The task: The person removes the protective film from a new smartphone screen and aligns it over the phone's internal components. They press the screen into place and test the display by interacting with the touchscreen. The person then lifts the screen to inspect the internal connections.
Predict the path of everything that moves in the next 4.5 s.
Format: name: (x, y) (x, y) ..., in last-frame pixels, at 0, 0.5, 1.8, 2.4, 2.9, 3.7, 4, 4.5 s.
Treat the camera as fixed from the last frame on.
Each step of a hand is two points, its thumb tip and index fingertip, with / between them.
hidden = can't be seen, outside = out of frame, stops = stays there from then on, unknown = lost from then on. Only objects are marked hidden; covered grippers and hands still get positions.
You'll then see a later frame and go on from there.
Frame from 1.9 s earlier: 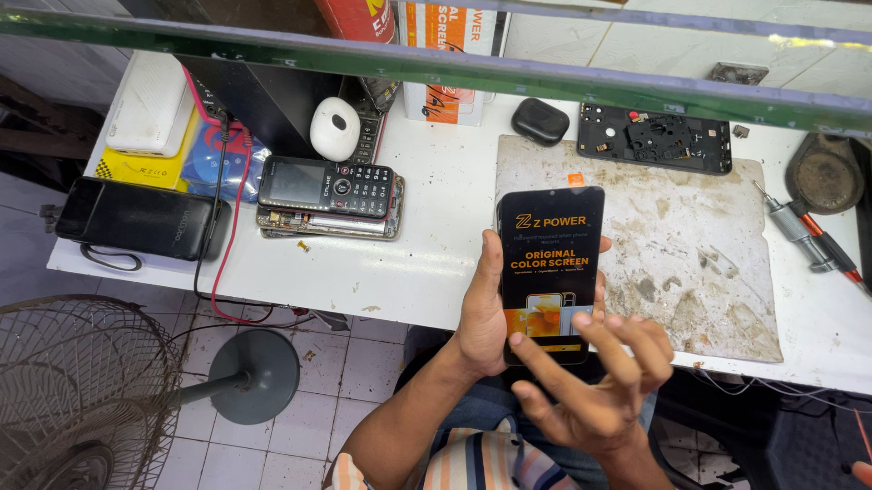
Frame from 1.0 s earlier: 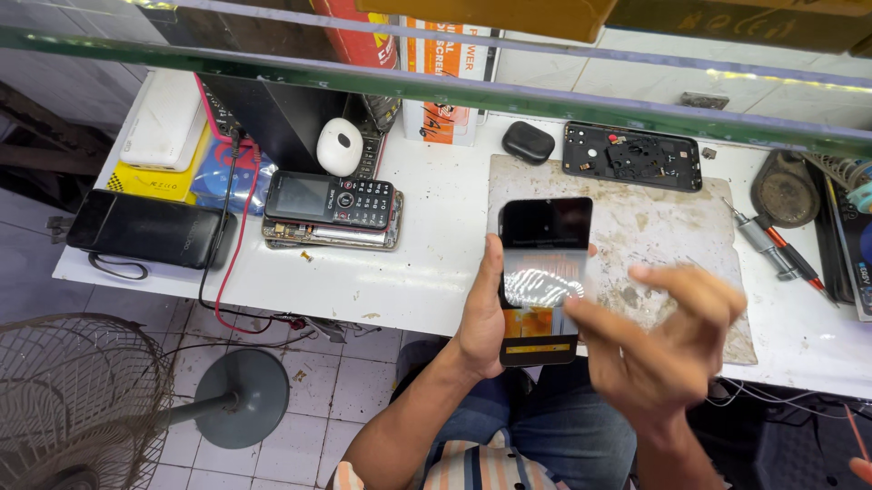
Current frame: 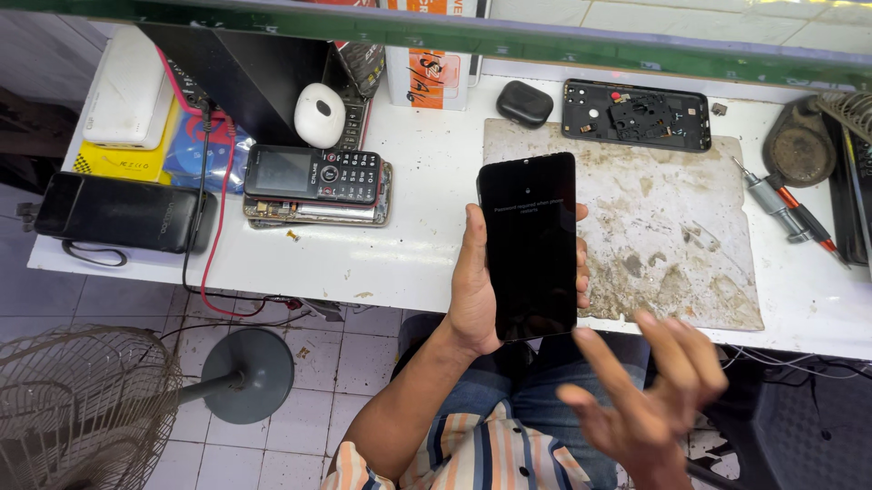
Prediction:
black smartphone screen: (531, 246) (537, 248) (560, 258) (593, 289) (602, 260) (620, 245) (621, 259) (602, 260)
open phone body with exposed battery: hidden hidden hidden (580, 287) (595, 268) (591, 280) (585, 261) (579, 258)
left hand: (462, 206)/(580, 214) (468, 204)/(579, 215) (511, 179)/(612, 250) (579, 177)/(597, 226) (549, 322)/(555, 202) (557, 347)/(529, 278) (562, 355)/(545, 293) (533, 310)/(546, 291)
right hand: (572, 391)/(594, 339) (523, 361)/(539, 299) (618, 321)/(670, 218) (643, 324)/(623, 199) (628, 311)/(644, 185) (632, 300)/(667, 186) (637, 314)/(665, 196) (604, 319)/(639, 268)

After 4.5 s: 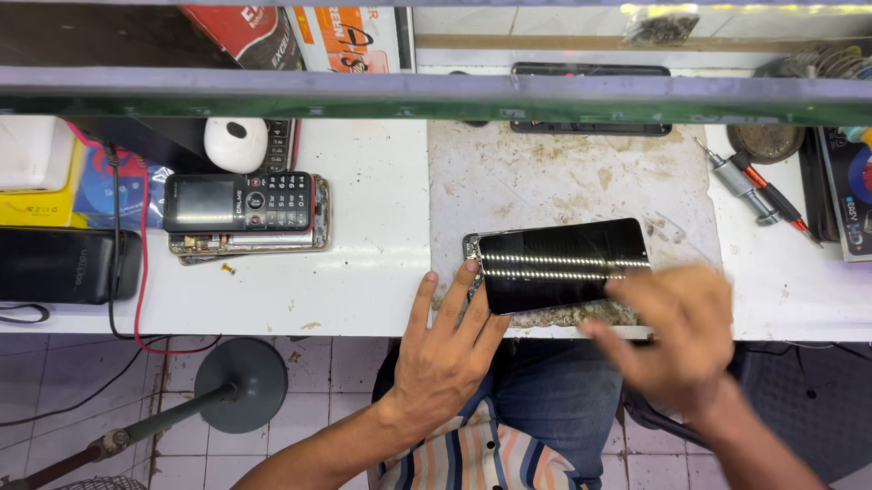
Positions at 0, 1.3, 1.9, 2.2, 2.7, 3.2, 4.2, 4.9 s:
black smartphone screen: (564, 267) (564, 267) (564, 267) (564, 267) (564, 267) (564, 267) (564, 267) (653, 267)
open phone body with exposed battery: (540, 265) (540, 265) (540, 265) (540, 265) hidden hidden hidden (556, 259)
left hand: (493, 326)/(505, 304) (498, 315)/(509, 293) (498, 313)/(506, 293) (495, 317)/(505, 294) (497, 319)/(497, 304) (498, 313)/(507, 294) (494, 314)/(507, 293) (538, 351)/(520, 258)
right hand: (564, 333)/(596, 278) (524, 366)/(545, 317) (524, 361)/(543, 314) (519, 390)/(538, 342) (497, 375)/(521, 303) (532, 348)/(551, 265) (594, 322)/(629, 255) (679, 310)/(721, 208)

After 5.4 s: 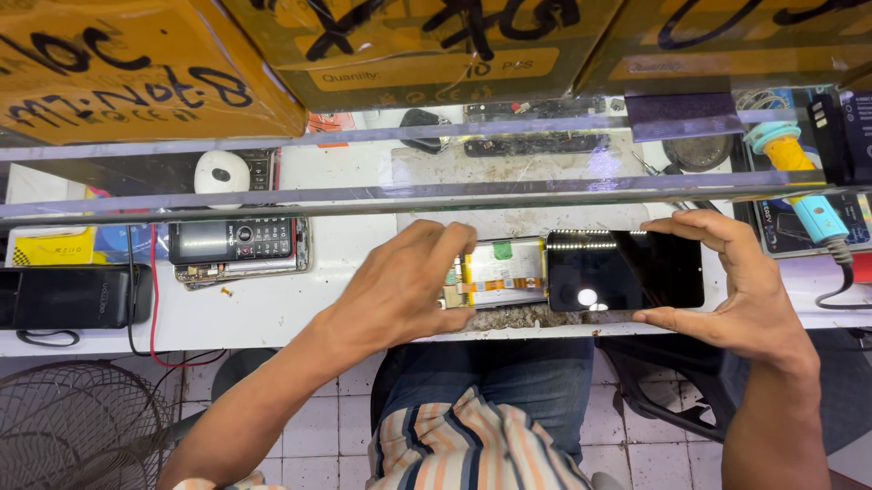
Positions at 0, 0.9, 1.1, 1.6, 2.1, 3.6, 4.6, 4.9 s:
black smartphone screen: (624, 271) (561, 282) stops
open phone body with exposed battery: (474, 275) (416, 291) stops
left hand: (463, 313)/(464, 245) (473, 370)/(484, 293) (461, 328)/(483, 289) (458, 324)/(481, 292) (459, 323)/(481, 293) (461, 325)/(481, 295) (372, 332)/(373, 294) (367, 332)/(367, 297)
right hand: (641, 317)/(677, 214) (560, 329)/(580, 254) (502, 359)/(521, 292) (559, 343)/(595, 288) (577, 335)/(614, 286) (560, 341)/(595, 296) (398, 396)/(406, 342) (386, 393)/(396, 337)

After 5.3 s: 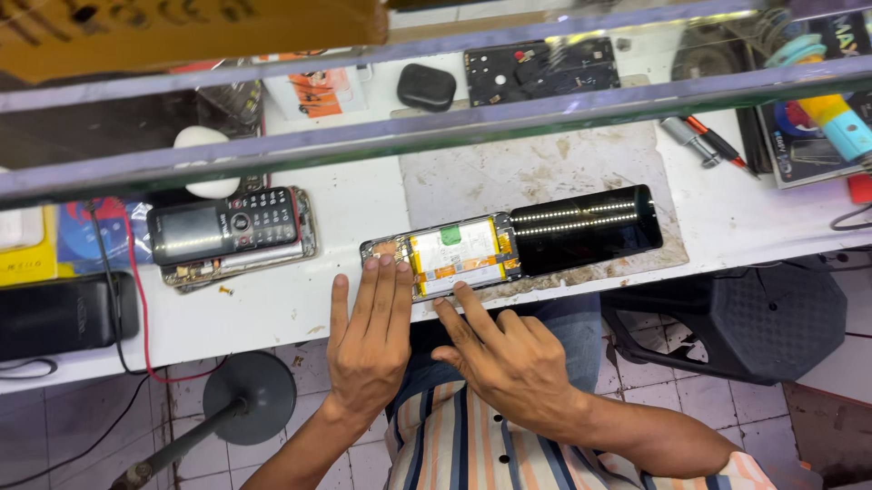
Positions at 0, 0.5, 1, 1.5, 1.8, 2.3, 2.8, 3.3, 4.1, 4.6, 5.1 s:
right hand: (434, 354)/(442, 301) (435, 362)/(444, 301) (435, 359)/(444, 298) (444, 366)/(451, 307) (507, 346)/(533, 299) (552, 293)/(593, 249) (552, 311)/(581, 274) (550, 296)/(578, 239) (440, 364)/(449, 300) (442, 344)/(444, 298) (459, 359)/(465, 305)

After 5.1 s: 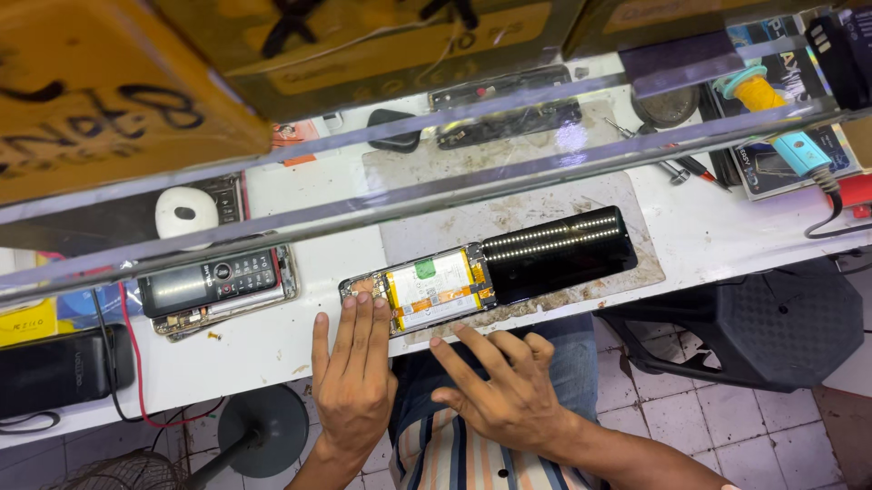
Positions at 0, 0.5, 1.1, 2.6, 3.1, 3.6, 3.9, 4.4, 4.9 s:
left hand: (363, 341)/(380, 302) (369, 340)/(383, 300) (383, 337)/(379, 302) (367, 340)/(384, 302) stops
right hand: (434, 399)/(437, 344) (434, 384)/(437, 339) (426, 385)/(426, 339) (491, 359)/(513, 305) (539, 306)/(568, 253) (488, 378)/(502, 321) (469, 387)/(480, 342) (519, 337)/(542, 297) (523, 312)/(548, 252)

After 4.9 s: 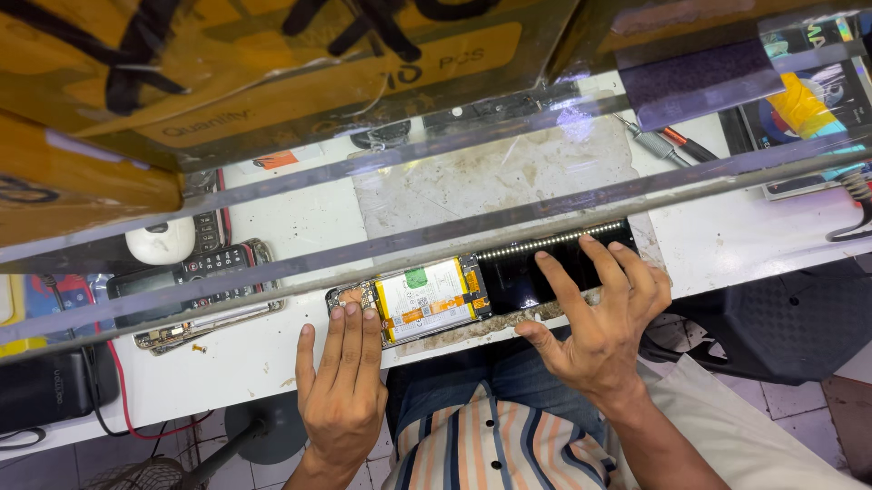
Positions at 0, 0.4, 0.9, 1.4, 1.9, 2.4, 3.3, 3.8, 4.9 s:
left hand: (352, 358)/(371, 315) (353, 359)/(372, 316) (353, 354)/(372, 318) (352, 355)/(373, 316) (351, 356)/(372, 317) (351, 354)/(373, 317) (351, 357)/(369, 316) (337, 344)/(343, 314) (323, 365)/(330, 324)
right hand: (516, 330)/(544, 262) (517, 328)/(543, 263) (507, 342)/(530, 277) (502, 337)/(524, 275) (490, 333)/(520, 260) (527, 336)/(559, 264) (498, 353)/(530, 279) (474, 328)/(523, 273) (428, 307)/(483, 264)

